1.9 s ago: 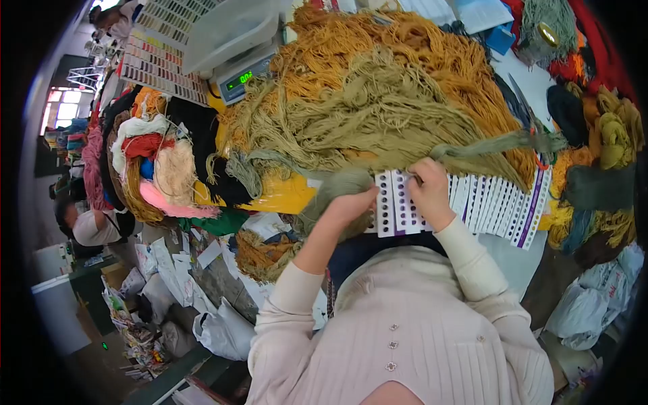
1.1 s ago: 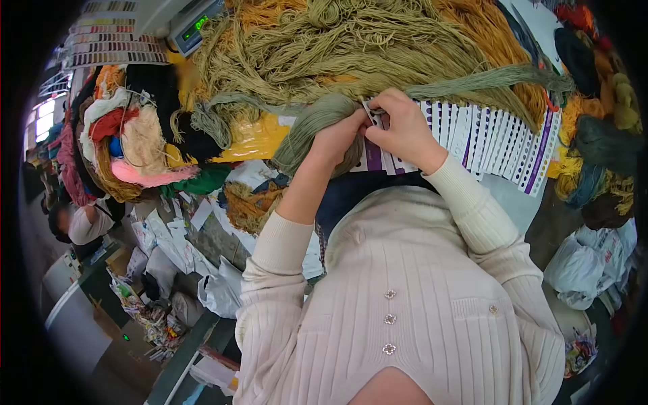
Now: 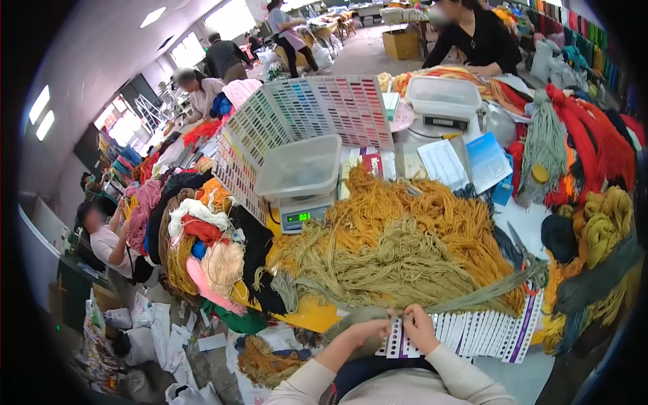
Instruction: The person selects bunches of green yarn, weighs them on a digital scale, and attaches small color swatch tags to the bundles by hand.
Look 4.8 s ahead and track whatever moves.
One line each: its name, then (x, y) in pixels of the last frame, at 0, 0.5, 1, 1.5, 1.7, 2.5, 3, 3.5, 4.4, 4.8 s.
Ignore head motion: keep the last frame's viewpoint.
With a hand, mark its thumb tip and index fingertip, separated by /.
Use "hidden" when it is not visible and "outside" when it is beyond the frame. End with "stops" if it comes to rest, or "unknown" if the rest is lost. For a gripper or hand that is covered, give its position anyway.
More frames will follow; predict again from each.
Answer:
grey-green yarn hank: (362, 322) (356, 319) (357, 317) (357, 319) (357, 318) (347, 313) (359, 315) (356, 316) (277, 337) (313, 360)
thin bunch of grey-green yarn strands: (476, 298) (474, 297) (475, 298) (467, 299) (461, 299) (306, 299) (315, 302) (316, 303) (331, 295) (331, 295)
white and purple punched card: (405, 339) (397, 336) (399, 339) (400, 340) (396, 341) (395, 337) (396, 335) (398, 336) (394, 331) (394, 331)
left hand: (390, 326)/(395, 321) (385, 318)/(394, 312) (390, 317)/(391, 323) (390, 320)/(395, 324) (388, 314)/(391, 319) (370, 315)/(373, 310) (384, 318)/(386, 314) (379, 319)/(376, 321) (245, 315)/(249, 315) (297, 348)/(300, 351)
right hand: (406, 321)/(408, 313) (405, 322)/(405, 314) (409, 322)/(403, 315) (396, 325)/(395, 327) (395, 318)/(395, 320) (396, 315)/(394, 311) (405, 309)/(400, 306) (408, 308)/(403, 304) (401, 350)/(398, 343) (404, 385)/(400, 384)

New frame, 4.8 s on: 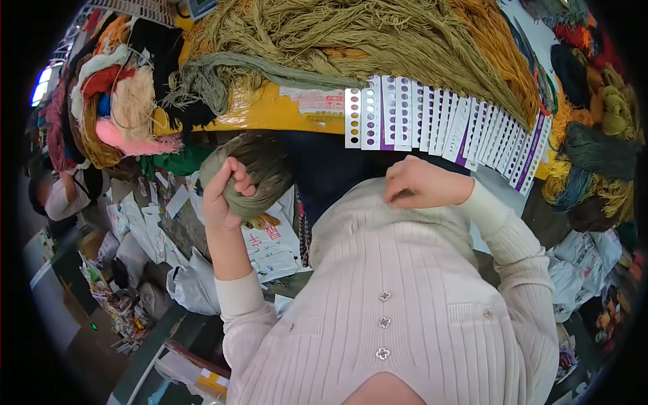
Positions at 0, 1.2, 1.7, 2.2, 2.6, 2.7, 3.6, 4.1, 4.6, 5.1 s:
grey-green yarn hank: (253, 177) (258, 185) (247, 185) (281, 177) (241, 178) (220, 177) (334, 101) (336, 94) (341, 95) (323, 95)
thin bunch of grey-green yarn strands: hidden hidden hidden hidden (438, 109) (503, 99) (483, 70) (483, 74) (482, 73) (476, 74)
white and purple punched card: (389, 113) (389, 113) (389, 113) (389, 113) (389, 113) (389, 113) (401, 128) (397, 126) (401, 124) (409, 131)
left hand: (224, 165)/(230, 168) (246, 171)/(254, 174) (240, 186)/(254, 201) (267, 158)/(303, 179) (173, 177)/(176, 179) (146, 197)/(146, 187) (387, 97)/(383, 100) (377, 97)/(380, 100) (388, 92)/(392, 98) (367, 88)/(366, 93)
right hand: (400, 203)/(394, 200) (382, 197)/(379, 195) (384, 161)/(377, 151) (339, 175)/(337, 182) (572, 99)/(563, 97) unknown

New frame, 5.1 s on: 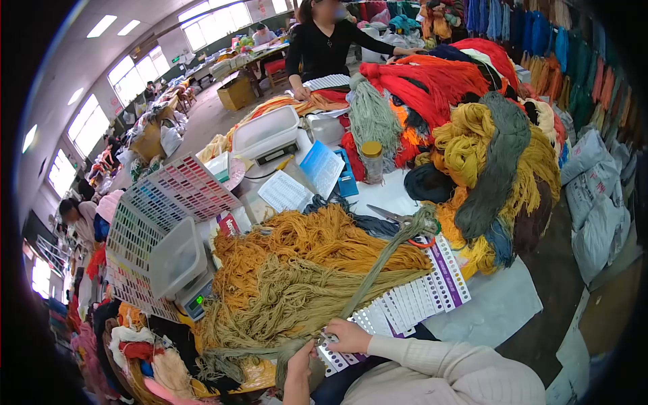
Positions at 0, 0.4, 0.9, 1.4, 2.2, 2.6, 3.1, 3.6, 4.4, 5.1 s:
grey-green yarn hank: (292, 356) (282, 357) (293, 343) (280, 375) (290, 346) (234, 372) (285, 376) (250, 403) (305, 347) (306, 345)
thin bunch of grey-green yarn strands: (370, 277) (370, 279) (360, 284) (287, 348) (255, 352) (260, 348) (262, 341) (262, 341) hidden hidden
thin bunch of grey-green yarn strands: hidden hidden hidden hidden hidden hidden hidden (369, 295) (374, 277) (373, 282)
left hand: (312, 341)/(313, 343) (298, 355)/(299, 346) (312, 337)/(318, 338) (259, 348)/(264, 351) (309, 340)/(312, 343) (206, 350)/(212, 349) (271, 358)/(284, 348) (195, 404)/(195, 395) (329, 334)/(334, 337) (328, 331)/(331, 333)
right hand: (330, 345)/(328, 333) (334, 337)/(328, 330) (334, 333)/(328, 333) (327, 341)/(323, 337) (326, 333)/(321, 325) (324, 341)/(316, 327) (309, 367)/(305, 369) (445, 195)/(438, 189) (344, 328)/(339, 323) (340, 336)/(334, 325)

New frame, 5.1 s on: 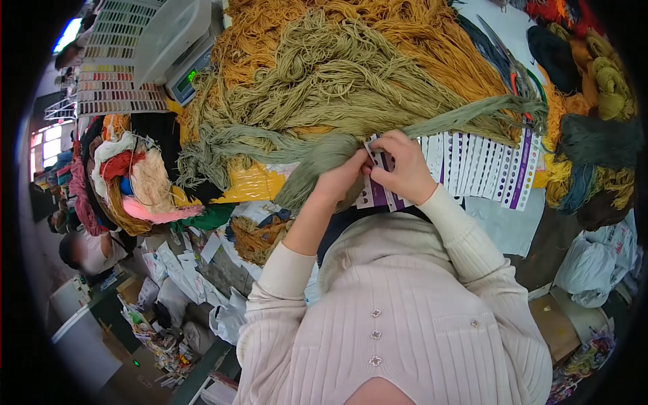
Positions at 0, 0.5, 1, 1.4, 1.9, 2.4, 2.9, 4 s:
grey-green yarn hank: (324, 162) (310, 164) (305, 181) (310, 177) (302, 178) (315, 173) (301, 189) (297, 185)
thin bunch of grey-green yarn strands: (461, 114) (467, 123) (450, 134) (452, 135) (445, 135) stops
left hand: (363, 150)/(366, 156) (333, 151)/(340, 150) (308, 168)/(326, 146) (345, 186)/(348, 147) (325, 174)/(335, 152) (359, 160)/(365, 165) (302, 174)/(312, 163) (309, 165)/(323, 152)
right hand: (379, 168)/(377, 147) (380, 165)/(381, 146) (388, 155)/(385, 146) (364, 156)/(364, 149) (363, 156)/(364, 150) (371, 172)/(368, 165) (383, 157)/(376, 137) (369, 158)/(364, 151)

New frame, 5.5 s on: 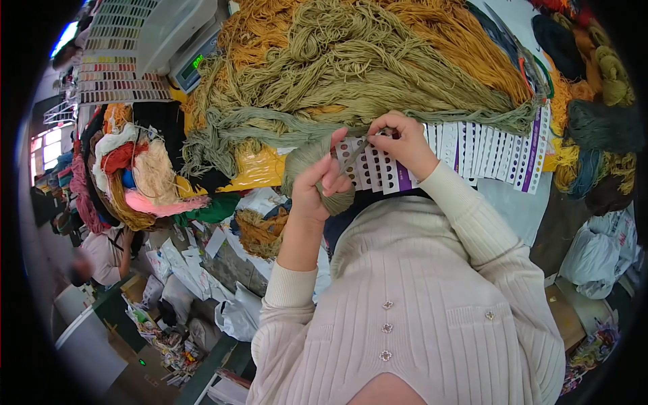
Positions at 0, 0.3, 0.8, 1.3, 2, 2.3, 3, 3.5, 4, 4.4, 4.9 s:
grey-green yarn hank: (312, 167) (316, 165) (314, 169) (325, 166) (307, 172) (318, 162) (322, 154) (319, 152) (299, 143) (286, 155) (281, 156)
thin bunch of grey-green yarn strands: (456, 116) (456, 116) (455, 116) (455, 117) (400, 125) (403, 123) (407, 124) (387, 124) (338, 112) (319, 122) (312, 104)
left hand: (325, 157)/(339, 134) (340, 162)/(352, 134) (331, 155)/(343, 132) (368, 141)/(374, 148) (313, 159)/(324, 142) (311, 134)/(325, 119) (330, 134)/(344, 118) (343, 145)/(353, 108) (305, 111)/(309, 80) (271, 117)/(281, 87) (267, 123)/(284, 82)
right hand: (371, 142)/(372, 136) (366, 141)/(369, 133) (368, 137)/(367, 133) (381, 150)/(377, 144) (405, 130)/(402, 116) (407, 129)/(405, 118) (434, 129)/(429, 116) (384, 157)/(392, 132) (394, 148)/(395, 132) (386, 152)/(389, 136) (354, 131)/(353, 123)

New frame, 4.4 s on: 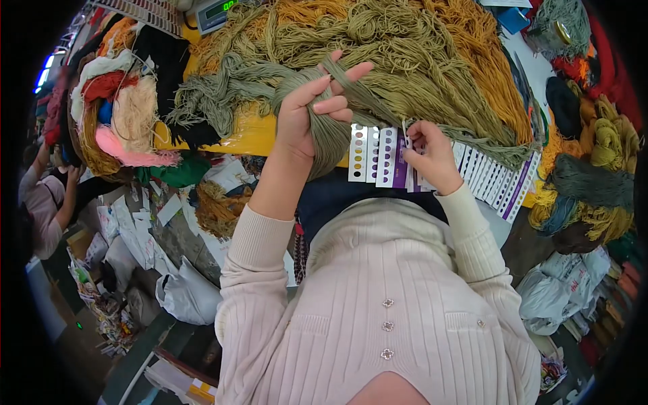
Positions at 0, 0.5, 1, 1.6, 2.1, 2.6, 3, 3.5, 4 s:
grey-green yarn hank: (322, 122) (326, 119) (332, 108) (335, 110) (330, 117) (327, 163) (305, 158) (331, 150) (359, 140)
thin bunch of grey-green yarn strands: (370, 99) (365, 81) (371, 75) (376, 78) (392, 120) (391, 141) (378, 133) (434, 132) (419, 131)
white and purple punched card: (393, 158) (393, 158) (393, 158) (393, 158) (393, 158) (393, 158) (404, 158) (414, 162) (411, 159)
left hand: (325, 76)/(341, 52) (333, 77)/(354, 48) (334, 55)/(350, 37) (338, 59)/(359, 39) (344, 89)/(361, 96) (341, 160)/(356, 171) (315, 142)/(316, 143) (337, 96)/(340, 105) (378, 131)/(397, 115)
right hand: (407, 151)/(413, 137) (384, 122)/(387, 114) (397, 121)/(397, 115) (374, 116)/(376, 115) (415, 177)/(409, 157) (378, 196)/(371, 186) (421, 138)/(425, 131) (494, 150)/(493, 147) (422, 137)/(423, 132)

